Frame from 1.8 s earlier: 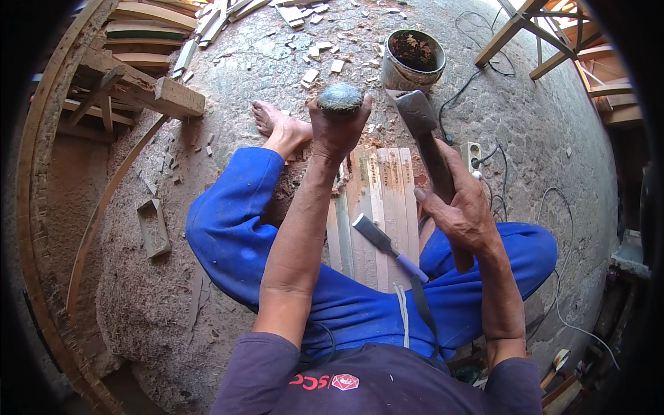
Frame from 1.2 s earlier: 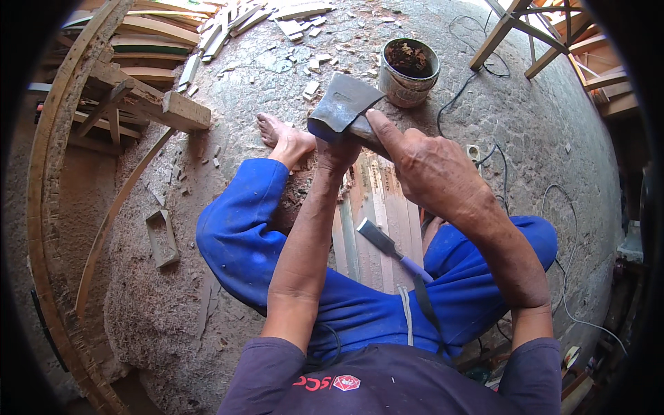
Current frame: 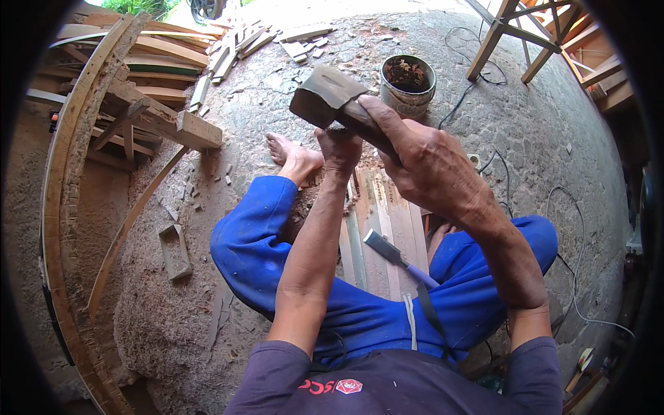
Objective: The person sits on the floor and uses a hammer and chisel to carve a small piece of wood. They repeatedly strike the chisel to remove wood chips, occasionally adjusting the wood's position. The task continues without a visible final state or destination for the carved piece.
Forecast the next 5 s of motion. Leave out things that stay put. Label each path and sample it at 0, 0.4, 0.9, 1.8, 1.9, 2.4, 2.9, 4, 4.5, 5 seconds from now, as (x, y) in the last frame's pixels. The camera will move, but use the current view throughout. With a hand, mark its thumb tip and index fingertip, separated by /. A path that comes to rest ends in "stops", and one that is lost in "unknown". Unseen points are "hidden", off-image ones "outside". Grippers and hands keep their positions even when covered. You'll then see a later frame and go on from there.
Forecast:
hatchet with wooden handle: (361, 120) (370, 153) (463, 145) (373, 158) (375, 164) (372, 162) (441, 54) (436, 202) (412, 216) (409, 221)
narrow chisel with mushroomed wooden handle: (340, 135) (341, 128) (342, 120) hidden hidden hidden (351, 150) (347, 139) (327, 132) (319, 119)
left hand: (358, 118)/(352, 117) (375, 139)/(363, 128) (365, 119)/(357, 119) (373, 137)/(366, 131) (374, 142)/(367, 137) (378, 148)/(369, 140) (371, 142)/(361, 145) (353, 108)/(352, 114) (346, 97)/(340, 105) (346, 103)/(339, 117)
right hand: (391, 151)/(368, 96) (402, 179)/(382, 136) (412, 47)/outside (406, 178)/(382, 137) (408, 189)/(384, 141) (409, 175)/(384, 131) (408, 121)/(403, 54) (426, 225)/(431, 192) (406, 233)/(407, 199) (401, 236)/(402, 204)

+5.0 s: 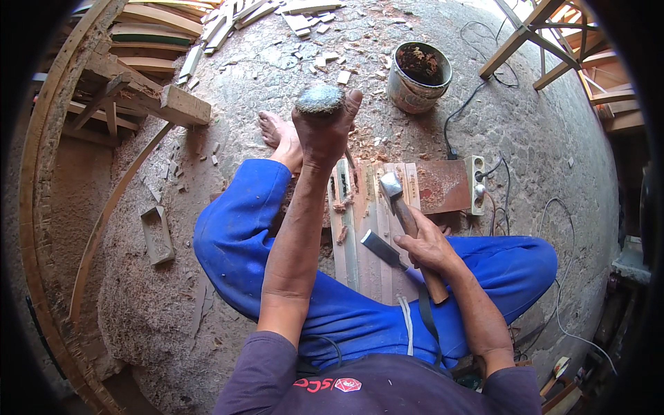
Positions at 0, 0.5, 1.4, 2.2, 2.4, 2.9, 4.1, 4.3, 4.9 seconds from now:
hatchet with wooden handle: (408, 223) (408, 222) (412, 221) (416, 142) (387, 151) (446, 83) (402, 162) (607, 106) (489, 67)
narrow chisel with mushroomed wooden handle: (324, 107) (342, 114) (340, 115) (345, 126) (342, 127) (337, 129) (342, 122) (342, 121) (348, 125)
left hand: (358, 92)/(347, 106) (378, 109)/(363, 116) (376, 108)/(363, 119) (372, 124)/(363, 118) (380, 126)/(375, 116) (372, 121)/(359, 126) (370, 117)/(362, 110) (374, 118)/(357, 118) (375, 126)/(363, 124)
right hand: (398, 239)/(402, 204) (397, 236)/(402, 206) (398, 232)/(402, 208) (417, 187)/(424, 113) (417, 181)/(402, 127) (444, 153)/(475, 55) (425, 197)/(425, 134) unknown

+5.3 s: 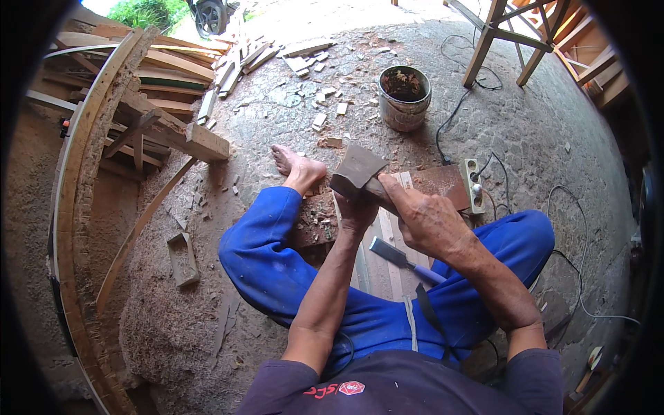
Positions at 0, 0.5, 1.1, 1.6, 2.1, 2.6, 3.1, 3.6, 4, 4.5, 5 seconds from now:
hatchet with wooden handle: (380, 192) (375, 69) (462, 30) (341, 131) (353, 134) (421, 191) (406, 214) stops
narrow chisel with mushroomed wooden handle: (341, 151) (343, 157) (342, 148) (336, 176) (346, 177) (341, 153) (319, 124) (334, 122) (320, 127) (322, 126) (316, 126)
left hand: (374, 172)/(364, 160) (364, 151)/(354, 152) (359, 139)/(349, 141) (350, 136)/(347, 133) (349, 126)/(345, 125) (343, 123)/(341, 127) (331, 93)/(324, 98) (347, 125)/(328, 115) (340, 113)/(335, 115) (341, 116)/(337, 120) (332, 119)/(331, 125)
right hand: (405, 212)/(383, 172) (390, 136)/(370, 83) (397, 41)/outside (381, 159)/(358, 109) (383, 153)/(365, 121) (419, 212)/(416, 174) (401, 233)/(402, 211) stops

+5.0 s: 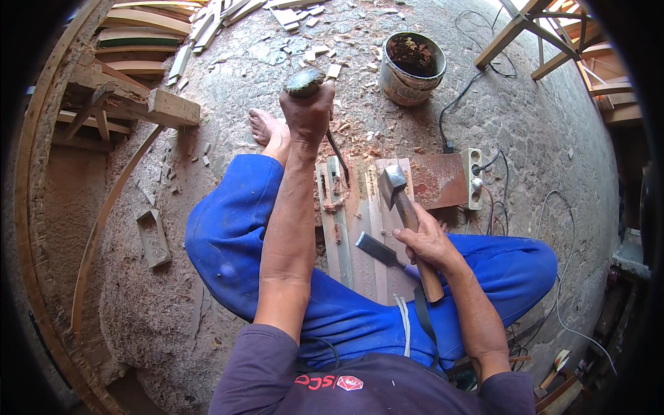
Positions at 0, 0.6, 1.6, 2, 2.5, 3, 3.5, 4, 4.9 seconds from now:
hatchet with wooden handle: (408, 216) (425, 189) (520, 119) (376, 133) (378, 134) (540, 37) (379, 74) (428, 199) (440, 223)
narrow chisel with mushroomed wooden handle: (311, 95) (349, 93) (331, 96) (337, 127) (341, 120) (345, 114) (340, 127) (333, 122) (320, 139)
left hand: (332, 88)/(331, 95) (364, 92)/(360, 97) (353, 94)/(351, 99) (366, 107)/(359, 99) (370, 116)/(359, 111) (367, 113)/(358, 112) (349, 77)/(344, 76) (340, 89)/(337, 95) (322, 120)/(307, 112)
right hand: (394, 234)/(400, 204) (408, 213)/(416, 170) (440, 3)/outside (400, 160)/(388, 106) (414, 157)/(402, 113) (462, 87)/(490, 33) (404, 122)/(391, 77) (423, 226)/(422, 181) (428, 238)/(436, 209)

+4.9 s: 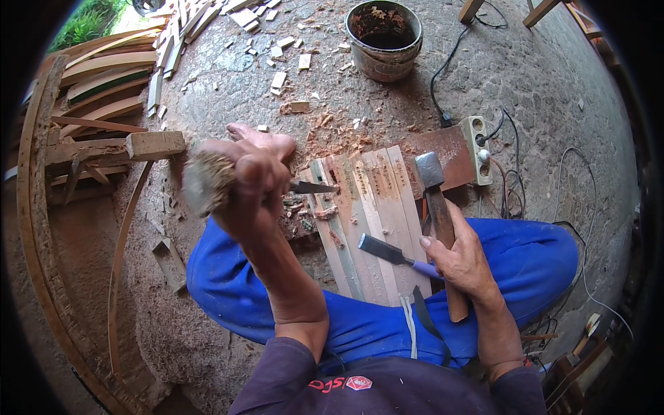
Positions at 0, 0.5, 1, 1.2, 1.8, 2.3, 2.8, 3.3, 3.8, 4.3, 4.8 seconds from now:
hatchet with wooden handle: (440, 218) (433, 217) (431, 219) (430, 219) (346, 176) (441, 155) (624, 276) (503, 226) (340, 165) (291, 63) (298, 57)
narrow chisel with mushroomed wooden handle: (254, 182) (293, 130) (284, 129) (288, 131) (300, 132) (310, 132) (313, 146) (313, 145) (319, 150) (308, 117) (315, 112)
left hand: (246, 165)/(237, 151) (322, 117)/(308, 127) (309, 116)/(300, 124) (318, 122)/(309, 132) (340, 143)/(331, 127) (336, 131)/(330, 129) (341, 142)/(332, 141) (340, 140)/(329, 142) (321, 107)/(310, 96) (311, 75)/(308, 75) (322, 80)/(317, 81)
right hand: (427, 238)/(435, 201) (416, 241)/(422, 200) (416, 241)/(420, 204) (415, 242)/(420, 203) (392, 210)/(360, 155) (377, 201)/(449, 82) unknown

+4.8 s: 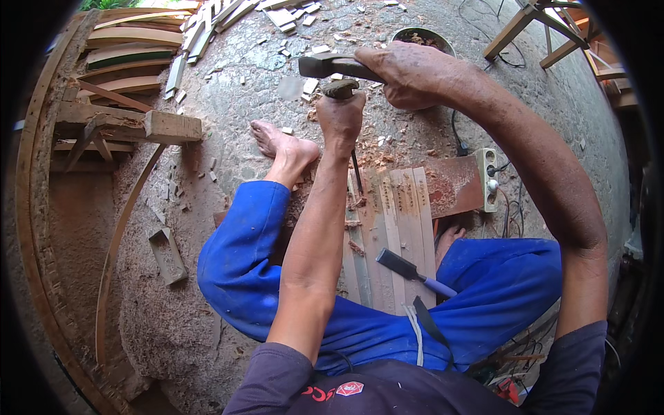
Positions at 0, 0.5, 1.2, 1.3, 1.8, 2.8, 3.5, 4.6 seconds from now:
hatchet with wooden handle: (355, 70) (361, 95) (384, 241) (388, 229) (445, 177) (497, 168) (545, 166) (479, 193)
narrow chisel with mushroomed wooden handle: (345, 124) (354, 164) (238, 122) (240, 140) (357, 119) (425, 181) (443, 201) (443, 201)
wide chisel with purple handle: (416, 274) (416, 274) (416, 274) (416, 274) (416, 274) (416, 274) (451, 240) (374, 135)
left hand: (359, 95)/(353, 94) (356, 97)/(349, 91) (234, 69)/(225, 80) (236, 92)/(227, 102) (388, 131)/(371, 107) (440, 214)/(445, 210) (441, 243)/(444, 227) (403, 128)/(385, 138)
right hand: (395, 82)/(372, 69) (412, 111)/(385, 97) (397, 259)/(390, 245) (399, 239)/(390, 223) (456, 192)/(455, 172) (486, 170)/(488, 171) (527, 168)/(525, 150) (461, 204)/(458, 185)

